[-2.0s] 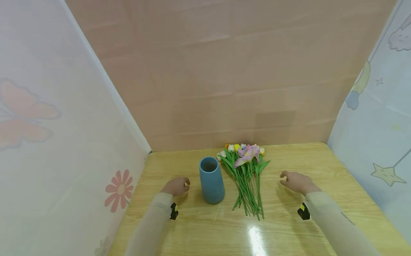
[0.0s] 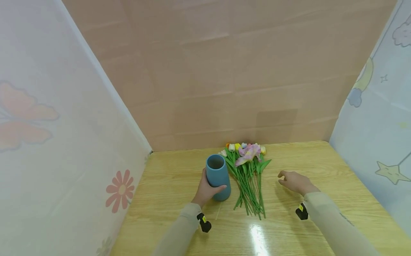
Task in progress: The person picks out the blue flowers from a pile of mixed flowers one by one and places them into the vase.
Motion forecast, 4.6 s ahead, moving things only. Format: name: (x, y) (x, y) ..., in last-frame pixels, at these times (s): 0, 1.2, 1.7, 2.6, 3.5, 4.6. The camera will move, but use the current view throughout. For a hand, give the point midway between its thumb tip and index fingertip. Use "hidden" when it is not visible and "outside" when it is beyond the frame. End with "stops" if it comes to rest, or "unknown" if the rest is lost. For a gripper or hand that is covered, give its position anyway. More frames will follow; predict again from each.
lilac lily: (254, 172) (256, 173) (264, 161) (290, 169) stops
right hand: (284, 182) (259, 185) (272, 170) (297, 173) (288, 171) (251, 187)

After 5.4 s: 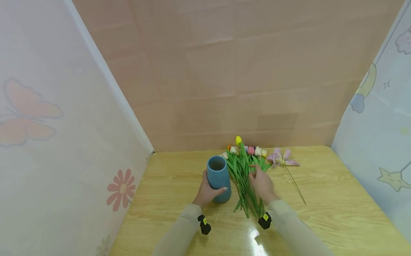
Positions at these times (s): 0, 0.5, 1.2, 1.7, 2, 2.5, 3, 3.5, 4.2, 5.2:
yellow tulip: (247, 164) (260, 154) (296, 165) (298, 175) stops
white tulip: (241, 172) (241, 172) (241, 172) (241, 172) (241, 172) (241, 172) (241, 172) (242, 173) (247, 171) (283, 150)
right hand: (254, 170) (268, 163) (304, 172) (307, 184) (309, 187) (294, 174) (246, 184) (242, 189) (252, 175) (290, 160)

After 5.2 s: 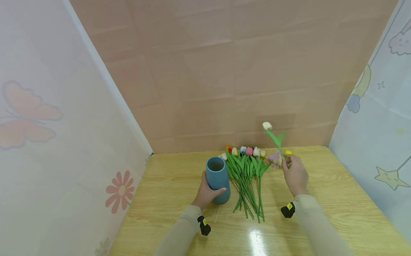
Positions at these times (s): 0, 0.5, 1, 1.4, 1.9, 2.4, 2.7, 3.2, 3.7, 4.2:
white tulip: (281, 149) (294, 169) (294, 174) stops
pale pink tulip: (258, 174) (258, 174) (258, 174) (258, 174) (258, 174) (259, 175) (264, 173) (274, 162) (292, 150) (307, 168)
right hand: (289, 159) (300, 173) (301, 182) (298, 181) (264, 180) (263, 193) (271, 183) (284, 171) (303, 164) (316, 177)

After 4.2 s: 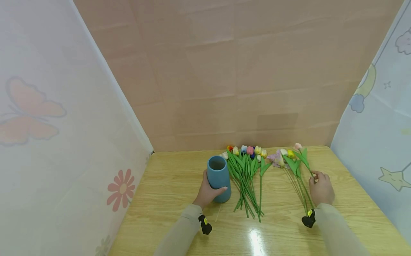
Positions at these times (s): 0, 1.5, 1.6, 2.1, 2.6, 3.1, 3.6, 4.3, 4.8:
deep pink tulip: (252, 171) (252, 171) (252, 171) (253, 172) (257, 172) (261, 165) (273, 156) (304, 168) (306, 176)
right hand: (317, 177) (260, 179) (258, 183) (258, 187) (262, 181) (267, 173) (283, 167) (312, 175) (314, 188)

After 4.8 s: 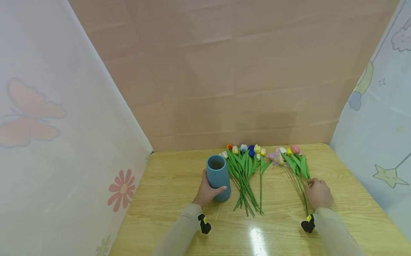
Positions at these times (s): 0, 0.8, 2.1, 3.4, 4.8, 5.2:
white tulip: (247, 171) (247, 171) (246, 173) (254, 158) (299, 170) (299, 169)
right hand: (314, 186) (268, 179) (246, 190) (264, 171) (308, 184) (290, 180)

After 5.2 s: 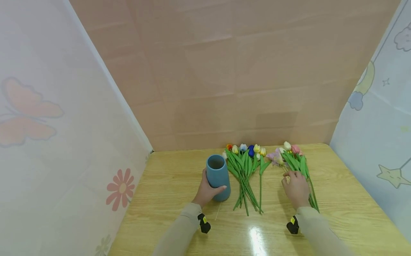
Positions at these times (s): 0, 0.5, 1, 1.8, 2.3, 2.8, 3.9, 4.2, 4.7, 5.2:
orange tulip: (240, 169) (240, 169) (241, 171) (242, 170) (242, 155) (267, 148) (286, 168) stops
right hand: (290, 180) (252, 186) (248, 188) (246, 176) (251, 170) (280, 169) (298, 186) (298, 189) (297, 188) (272, 179)

